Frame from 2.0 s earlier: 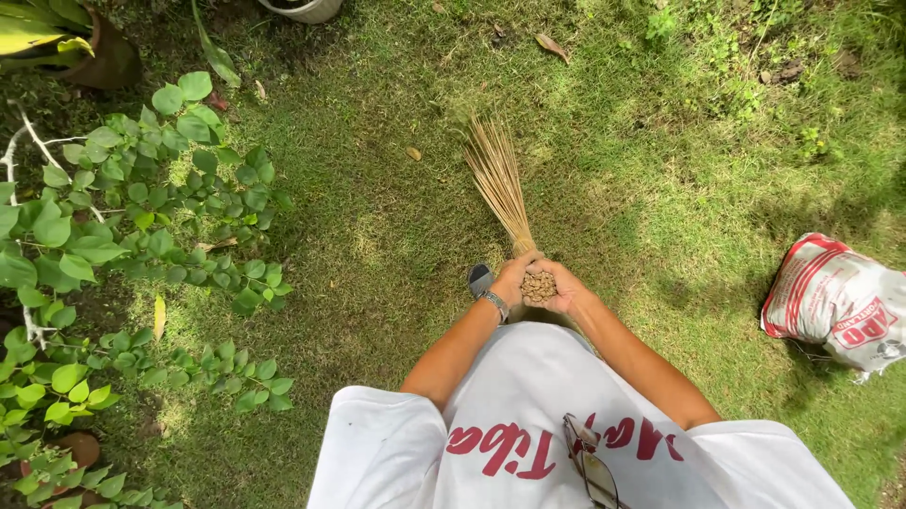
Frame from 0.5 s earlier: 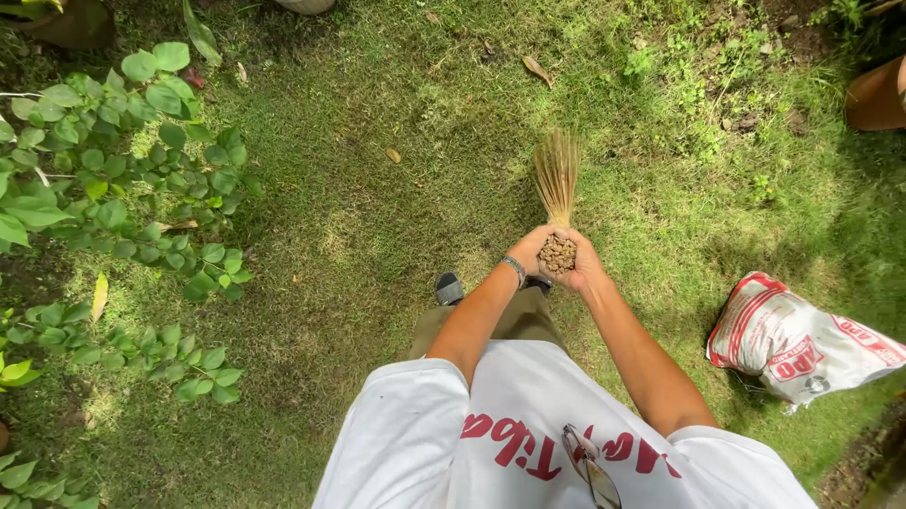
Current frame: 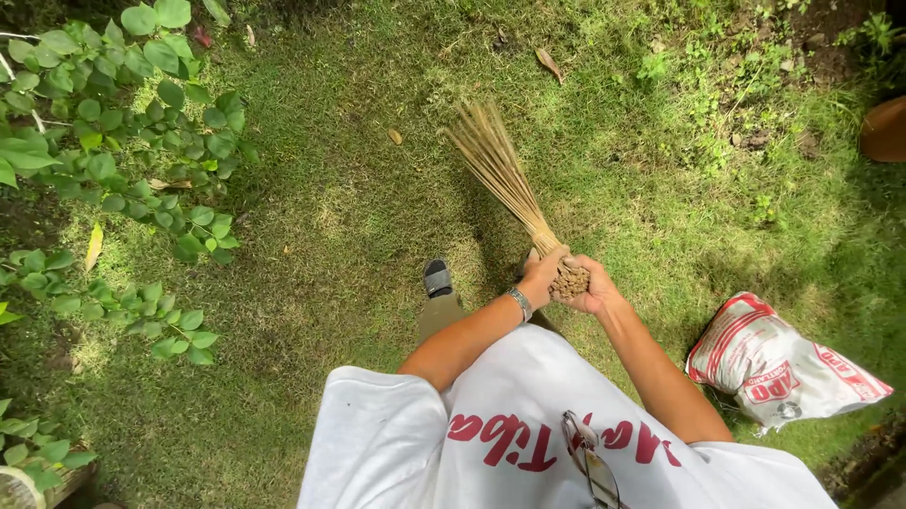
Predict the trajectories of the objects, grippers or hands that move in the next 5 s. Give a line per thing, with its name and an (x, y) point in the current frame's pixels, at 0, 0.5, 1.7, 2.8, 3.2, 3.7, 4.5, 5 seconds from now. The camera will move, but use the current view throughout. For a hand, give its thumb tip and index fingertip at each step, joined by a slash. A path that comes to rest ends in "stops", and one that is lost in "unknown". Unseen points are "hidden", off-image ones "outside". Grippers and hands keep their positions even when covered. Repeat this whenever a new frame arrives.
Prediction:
stick broom: (521, 202) (605, 212) (592, 175) (572, 162) (568, 171) (629, 117) (616, 101) (572, 125)
long dry brown leaf: (549, 64) (549, 64) (549, 64) (549, 64) (549, 64) (549, 64) (549, 64) (517, 63)
left hand: (565, 246)/(556, 246) (603, 225)/(608, 235) (594, 195)/(598, 199) (593, 188)/(595, 190) (635, 204)/(631, 206) (640, 143)/(648, 152) (653, 128)/(659, 137) (612, 151)/(617, 155)
right hand: (569, 259)/(555, 259) (604, 230)/(591, 233) (589, 192)/(581, 199) (587, 188)/(579, 195) (631, 217)/(618, 217) (632, 146)/(627, 152) (648, 135)/(641, 140) (608, 154)/(607, 160)

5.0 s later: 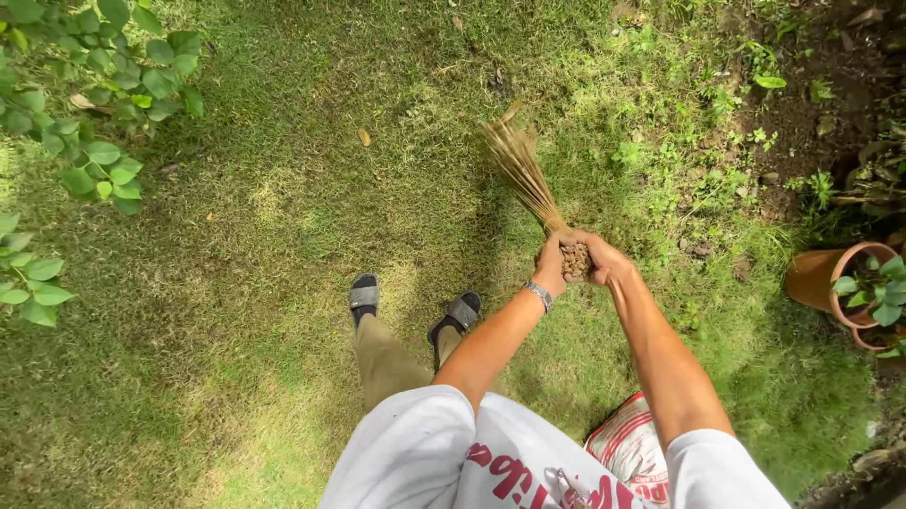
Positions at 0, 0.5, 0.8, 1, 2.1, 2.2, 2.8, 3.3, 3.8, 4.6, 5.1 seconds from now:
stick broom: (537, 195) (573, 225) (530, 232) (488, 230) (453, 247) (451, 254) (462, 261) (434, 259) (398, 260) (419, 243) (412, 253)
left hand: (568, 234)/(572, 238) (601, 273)/(603, 283) (532, 266)/(538, 271) (501, 266)/(505, 271) (472, 291)/(472, 295) (477, 304)/(473, 305) (463, 287)/(468, 301) (448, 323)/(445, 317) (395, 290)/(401, 299) (416, 262)/(421, 277) (429, 310)/(434, 316)
right hand: (563, 236)/(560, 241) (599, 284)/(589, 270) (526, 266)/(519, 269) (496, 263)/(488, 267) (465, 293)/(457, 295) (471, 311)/(463, 308) (449, 290)/(443, 293) (440, 335)/(434, 325) (383, 298)/(377, 298) (405, 271)/(399, 272) (420, 331)/(417, 319)

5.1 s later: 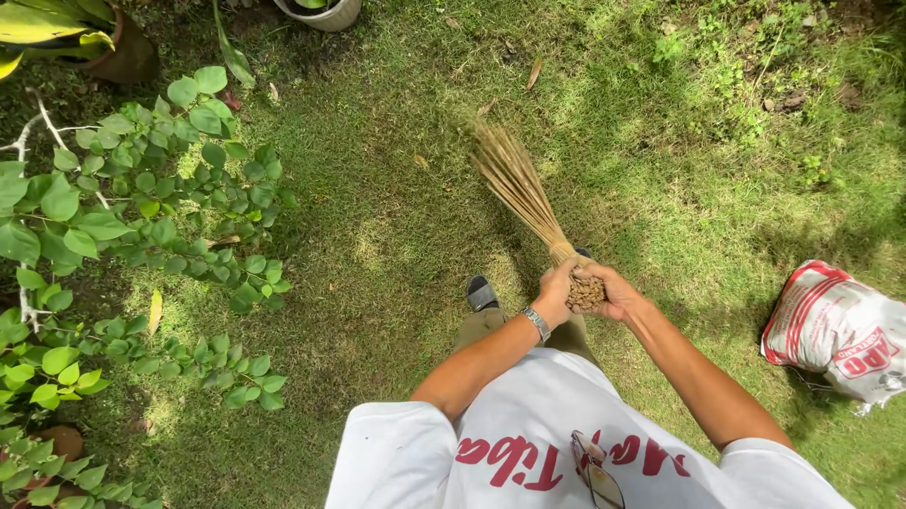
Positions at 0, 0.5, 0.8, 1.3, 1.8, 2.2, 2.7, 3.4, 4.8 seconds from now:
stick broom: (537, 213) (534, 190) (517, 199) (551, 179) (517, 202) (568, 206) (522, 208) (529, 224) (608, 148)
left hand: (573, 255)/(578, 259) (544, 214)/(552, 220) (552, 241)/(554, 243) (560, 208)/(567, 217) (559, 247)/(559, 246) (573, 240)/(579, 247) (561, 252)/(561, 252) (540, 257)/(550, 263) (634, 205)/(632, 198)
right hand: (579, 271)/(568, 265) (542, 219)/(537, 225) (557, 252)/(548, 244) (552, 216)/(547, 216) (559, 253)/(548, 245) (568, 246)/(565, 243) (563, 266)/(551, 254) (535, 267)/(531, 261) (624, 223)/(618, 206)

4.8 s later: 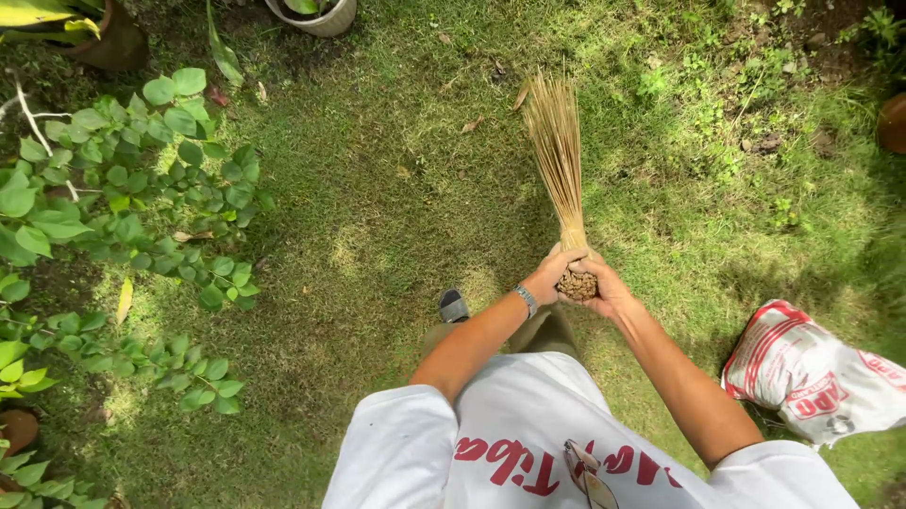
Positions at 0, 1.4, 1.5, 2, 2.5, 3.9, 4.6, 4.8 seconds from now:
stick broom: (565, 191) (606, 143) (587, 150) (613, 159) (584, 121) (557, 197) (558, 205) (530, 211)
long dry brown leaf: (521, 95) (521, 95) (519, 88) hidden hidden (499, 100) stops
left hand: (585, 248)/(585, 240) (614, 171)/(624, 178) (599, 181)/(611, 185) (670, 189)/(666, 194) (596, 153)/(611, 158) (588, 233)/(592, 243) (554, 232)/(558, 240) (537, 243)/(546, 246)
right hand: (574, 265)/(573, 247) (610, 174)/(606, 181) (597, 186)/(591, 192) (671, 207)/(652, 188) (605, 159)/(597, 145) (595, 243)/(586, 241) (547, 234)/(544, 242) (531, 245)/(530, 252)

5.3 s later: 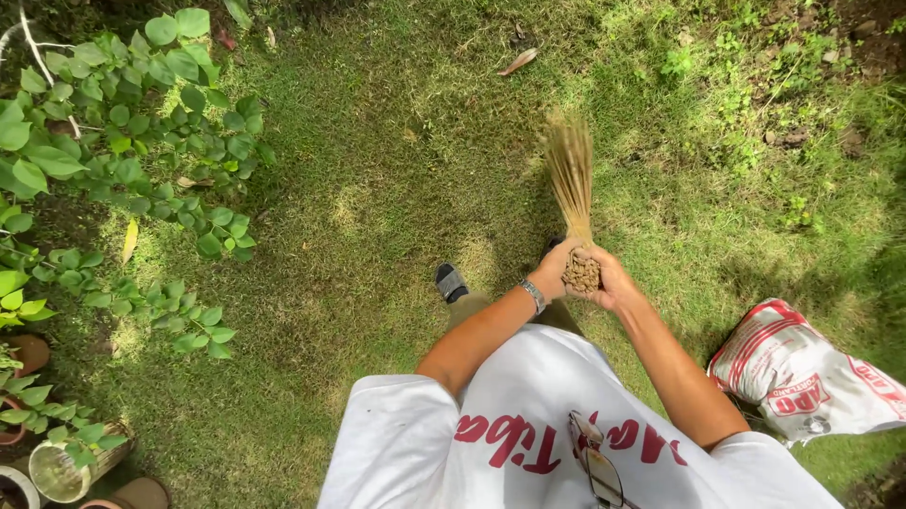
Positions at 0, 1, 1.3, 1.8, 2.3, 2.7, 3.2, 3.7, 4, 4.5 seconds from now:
stick broom: (575, 204) (551, 215) (527, 233) (481, 235) (510, 252) (456, 246) (507, 247) (474, 251) (478, 251) (604, 278)
left hand: (578, 239)/(584, 248) (567, 259)/(570, 263) (527, 253)/(537, 264) (511, 275)/(516, 280) (502, 276)/(509, 282) (456, 275)/(465, 284) (508, 287)/(512, 291) (467, 274)/(473, 285) (500, 286)/(507, 293) (595, 296)/(605, 310)
right hand: (577, 251)/(571, 252) (563, 271)/(557, 269) (519, 261)/(517, 264) (509, 289)/(501, 288) (492, 278)/(490, 277) (449, 288)/(448, 285) (498, 304)/(496, 295) (457, 282)/(454, 283) (497, 296)/(489, 297) (587, 305)/(578, 304)

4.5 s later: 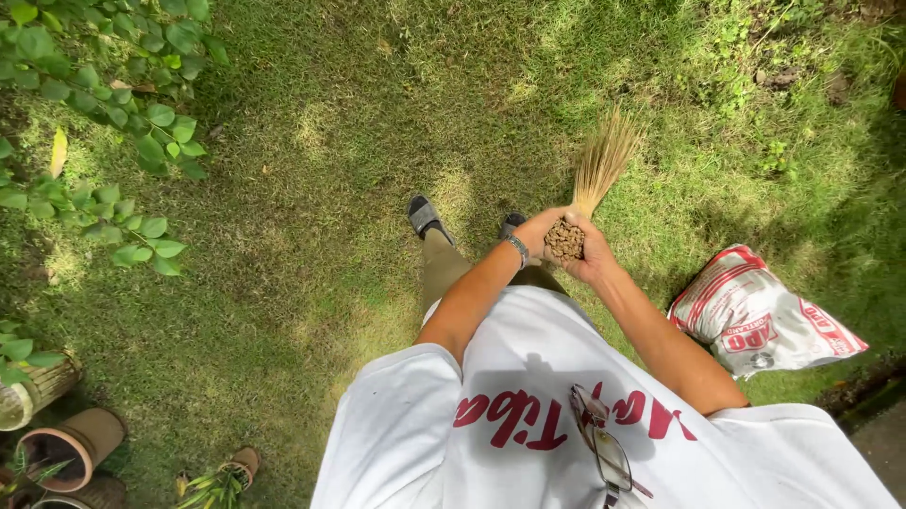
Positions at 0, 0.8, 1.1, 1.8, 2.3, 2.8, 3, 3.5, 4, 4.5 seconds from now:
stick broom: (589, 188) (543, 165) (554, 204) (503, 198) (546, 220) (588, 212) (658, 212) (588, 179) (609, 208) (522, 208)
left hand: (578, 208)/(587, 223) (550, 231)/(551, 221) (543, 231)/(547, 242) (505, 261)/(509, 251) (544, 237)/(549, 249) (605, 267)/(601, 263) (645, 251)/(649, 259) (589, 219)/(592, 224) (601, 247)/(606, 256) (528, 245)/(532, 250)
right hand: (569, 214)/(560, 215) (557, 240)/(539, 240) (534, 236)/(525, 237) (503, 277)/(500, 259) (536, 243)/(527, 243) (605, 281)/(592, 272) (641, 261)/(626, 255) (586, 227)/(574, 227) (596, 256)/(585, 254) (526, 254)/(518, 254)

